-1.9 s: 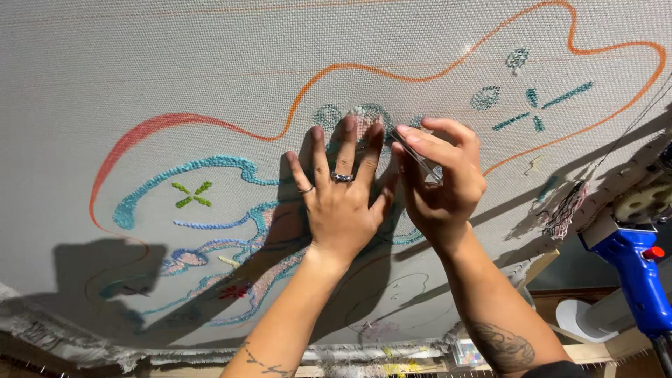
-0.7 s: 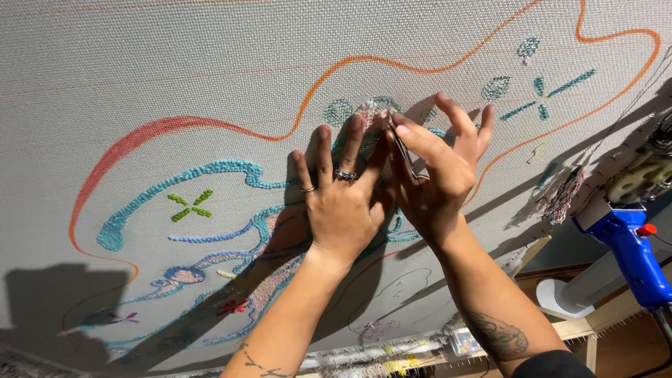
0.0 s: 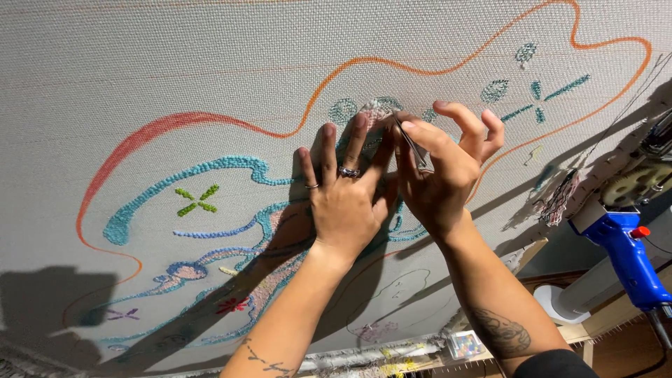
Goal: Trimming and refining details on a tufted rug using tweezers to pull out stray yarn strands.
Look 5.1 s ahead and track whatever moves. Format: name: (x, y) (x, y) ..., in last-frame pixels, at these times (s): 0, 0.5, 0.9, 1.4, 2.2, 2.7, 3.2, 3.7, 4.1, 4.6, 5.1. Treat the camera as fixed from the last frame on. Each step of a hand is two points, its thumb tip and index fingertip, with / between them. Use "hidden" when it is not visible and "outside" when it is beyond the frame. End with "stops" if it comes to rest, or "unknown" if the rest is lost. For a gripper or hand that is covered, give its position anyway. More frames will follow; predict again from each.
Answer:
metal tweezers: (412, 143) (417, 145) (433, 159) (422, 155) (413, 146) (411, 150) (416, 162) (414, 165) (438, 145) (417, 147) (437, 154)
left hand: (396, 181)/(393, 134) (406, 177)/(391, 137) (401, 174)/(391, 129) (402, 173)/(394, 131) (395, 182)/(393, 142) (397, 186)/(399, 143) (398, 186)/(397, 147) (395, 186)/(397, 147) (396, 186)/(396, 154) (389, 195)/(398, 160) (405, 177)/(377, 153)
right hand: (401, 133)/(401, 128) (403, 132)/(405, 129) (417, 140)/(422, 145) (410, 141)/(411, 146) (398, 135)/(402, 134) (396, 134)/(402, 135) (396, 145)/(402, 144) (391, 144)/(392, 146) (408, 150)/(418, 136) (397, 124)/(398, 126) (402, 152)/(414, 146)

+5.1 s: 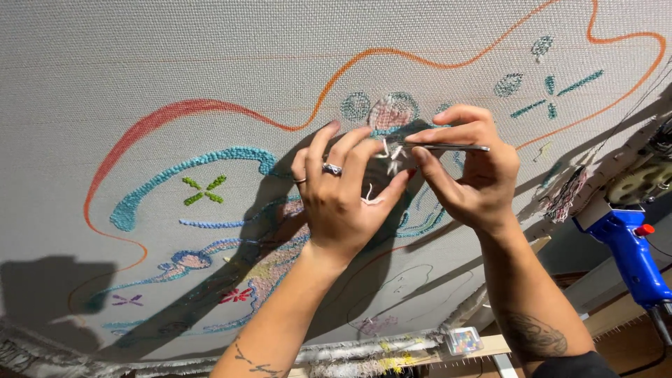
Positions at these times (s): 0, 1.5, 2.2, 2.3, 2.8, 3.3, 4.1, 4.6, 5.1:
metal tweezers: (446, 146) (457, 127) (427, 131) (434, 142) (418, 143) (420, 144) (441, 141) (423, 132) (434, 137)
left hand: (413, 169)/(386, 144) (397, 109)/(393, 105) (388, 131)/(383, 97) (387, 128)/(381, 96) (387, 132)/(385, 96) (387, 130)/(384, 98) (398, 121)/(397, 105) (393, 140)/(385, 114) (393, 136)/(387, 96)
right hand: (412, 144)/(423, 137) (431, 129)/(446, 118) (406, 122)/(412, 114) (404, 136)/(410, 129) (403, 129)/(408, 125) (407, 131)/(415, 127) (420, 134)/(431, 125) (408, 126)/(412, 118) (415, 130)/(423, 120)

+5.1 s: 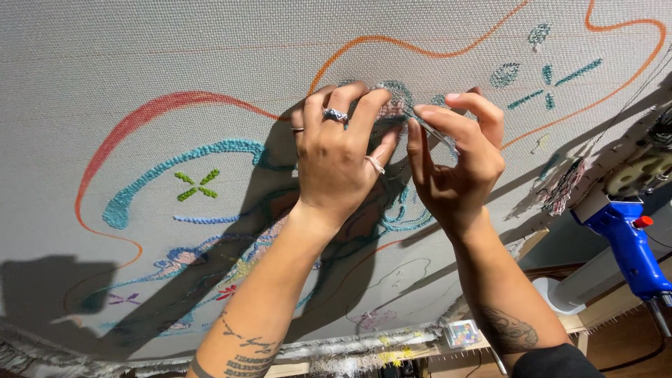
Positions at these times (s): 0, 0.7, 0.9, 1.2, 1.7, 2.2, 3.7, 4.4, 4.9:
metal tweezers: (434, 131) (434, 135) (427, 128) (433, 128) (430, 134) (444, 151) (427, 120) (424, 130) (451, 146)
left hand: (392, 130)/(385, 90) (391, 128)/(385, 89) (393, 130)/(385, 89) (387, 131)/(385, 90) (385, 132)/(386, 90) (389, 128)/(385, 91) (393, 138)/(385, 126) (391, 133)/(386, 100) (392, 129)/(383, 98)
right hand: (415, 124)/(422, 114) (414, 125)/(424, 117) (407, 122)/(416, 111) (410, 121)/(420, 112) (409, 127)/(419, 117) (414, 141)/(424, 136) (408, 116)/(413, 104) (405, 125)/(410, 114) (423, 129)/(431, 124)

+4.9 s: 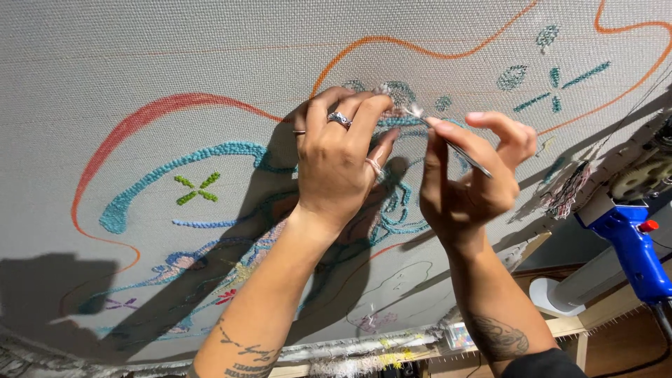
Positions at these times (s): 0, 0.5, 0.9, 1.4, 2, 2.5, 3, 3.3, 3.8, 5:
metal tweezers: (458, 149) (425, 123) (443, 147) (433, 129) (422, 125) (431, 131) (440, 150) (422, 125) (432, 131) (429, 143)
left hand: (397, 131)/(388, 99) (386, 136)/(386, 99) (394, 131)/(387, 99) (384, 135)/(386, 97) (382, 134)/(385, 96) (383, 136)/(386, 98) (387, 130)/(385, 96) (382, 131)/(383, 97) stops
right hand: (429, 131)/(437, 127) (407, 118)/(412, 106) (415, 138)/(420, 128) (408, 128)/(411, 114) (404, 125)/(408, 108) (410, 127)/(415, 114) (413, 138)/(415, 130) (403, 125)/(404, 107) (407, 124)/(415, 111) (402, 140)/(404, 127)

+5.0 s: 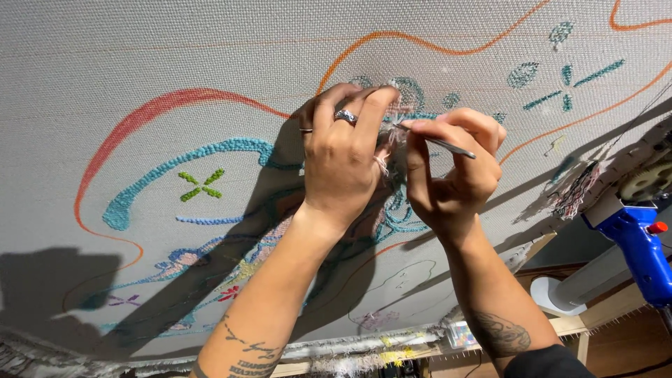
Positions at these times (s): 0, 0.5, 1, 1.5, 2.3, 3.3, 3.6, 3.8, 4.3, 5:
metal tweezers: (439, 142) (435, 124) (434, 125) (453, 148) (435, 125) (441, 131) (434, 118) (434, 119) (434, 116) (433, 126)
left hand: (390, 132)/(391, 91) (391, 130)/(392, 90) (388, 137)/(393, 90) (398, 129)/(392, 89) (388, 139)/(392, 90) stops
right hand: (411, 139)/(414, 125) (410, 124)/(416, 107) (407, 123)/(417, 104) (424, 130)/(430, 123) (410, 118)/(416, 104) (410, 122)/(413, 109) (408, 120)/(415, 99) (411, 119)/(415, 100) (410, 117)/(415, 95) (407, 126)/(411, 106)

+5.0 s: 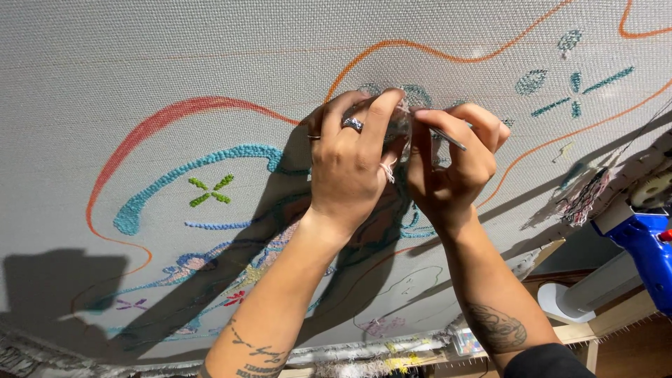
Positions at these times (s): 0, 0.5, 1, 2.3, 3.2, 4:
metal tweezers: (441, 132) (440, 129) (440, 131) (437, 132) (441, 136) (447, 147)

